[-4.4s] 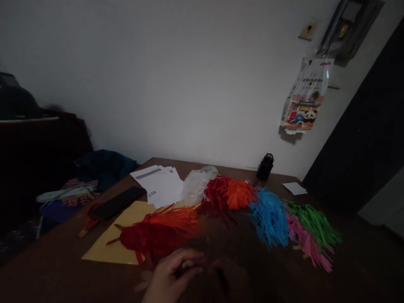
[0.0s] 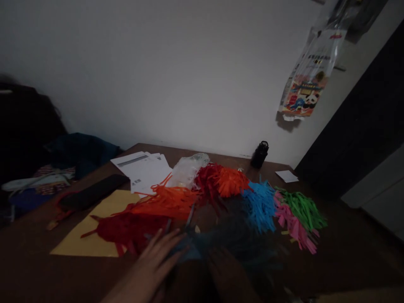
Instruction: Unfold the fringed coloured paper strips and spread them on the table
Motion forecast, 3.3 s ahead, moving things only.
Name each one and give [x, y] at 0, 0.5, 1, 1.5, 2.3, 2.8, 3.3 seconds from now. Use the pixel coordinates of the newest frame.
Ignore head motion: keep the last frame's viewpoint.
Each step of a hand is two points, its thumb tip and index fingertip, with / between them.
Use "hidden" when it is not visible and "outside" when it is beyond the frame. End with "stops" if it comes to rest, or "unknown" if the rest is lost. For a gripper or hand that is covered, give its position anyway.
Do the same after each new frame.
blue fringed paper strip: [218, 242] [206, 249] [206, 248] [208, 253] [204, 258] [201, 281] [202, 291]
left hand: [160, 270]/[190, 249] [191, 262]/[195, 266] [190, 239]/[194, 238] [197, 263]/[206, 257] [181, 255]/[187, 250] [183, 281]/[192, 287] unknown
right hand: [212, 268]/[203, 261] [224, 257]/[216, 260] [222, 247]/[215, 243] [214, 259]/[208, 262] [221, 243]/[218, 247] [202, 302]/[209, 281] [217, 284]/[214, 290]

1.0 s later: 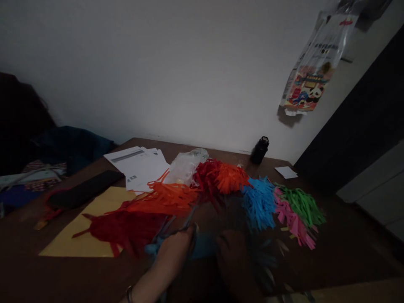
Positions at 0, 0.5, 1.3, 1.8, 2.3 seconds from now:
blue fringed paper strip: [205, 246] [207, 251] [203, 256] [200, 280] [201, 291]
left hand: [189, 237]/[193, 235] [196, 261]/[205, 255] [180, 253]/[186, 248] [182, 280]/[191, 285] unknown
right hand: [222, 244]/[214, 241] [213, 257]/[207, 260] [220, 240]/[217, 244] [202, 302]/[209, 279] [216, 284]/[214, 289]

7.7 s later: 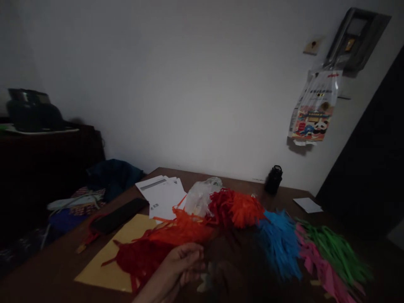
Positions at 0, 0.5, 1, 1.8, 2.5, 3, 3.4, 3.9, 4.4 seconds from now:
blue fringed paper strip: [207, 276] [207, 302] hidden hidden hidden hidden hidden hidden hidden
blue fringed paper strip: hidden hidden hidden hidden [282, 223] [278, 222] [284, 222] [287, 219] [314, 200]
left hand: [202, 252]/[201, 251] [204, 295]/[202, 287] outside unknown

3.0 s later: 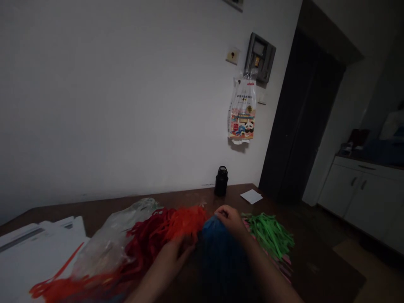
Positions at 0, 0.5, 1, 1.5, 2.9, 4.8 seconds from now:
blue fringed paper strip: [219, 236] [223, 234] [226, 229] [240, 203] outside outside
left hand: [191, 244]/[192, 245] [203, 234]/[210, 228] [212, 229]/[214, 226] [207, 225]/[205, 212] outside outside
right hand: [217, 214]/[214, 216] [232, 208]/[228, 208] [233, 196]/[228, 195] [261, 183]/[258, 178] outside outside

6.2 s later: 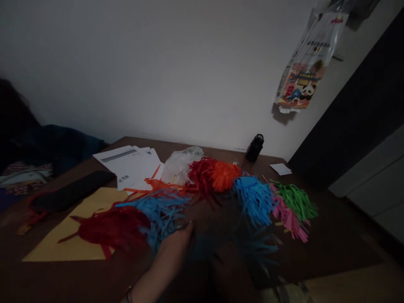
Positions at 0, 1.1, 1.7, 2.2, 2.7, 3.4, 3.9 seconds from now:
blue fringed paper strip: [205, 247] [204, 255] [202, 258] [206, 264] [205, 261] [200, 297] [202, 289]
left hand: [188, 237]/[193, 226] [182, 250]/[191, 243] [188, 260]/[194, 262] [183, 266]/[186, 276] [184, 257]/[192, 257] [185, 296]/outside [189, 293]/outside
right hand: [219, 257]/[212, 266] [225, 245]/[220, 252] [208, 258]/[206, 262] [225, 259]/[223, 269] [229, 252]/[223, 253] [213, 294]/[213, 301] [220, 275]/[218, 287]

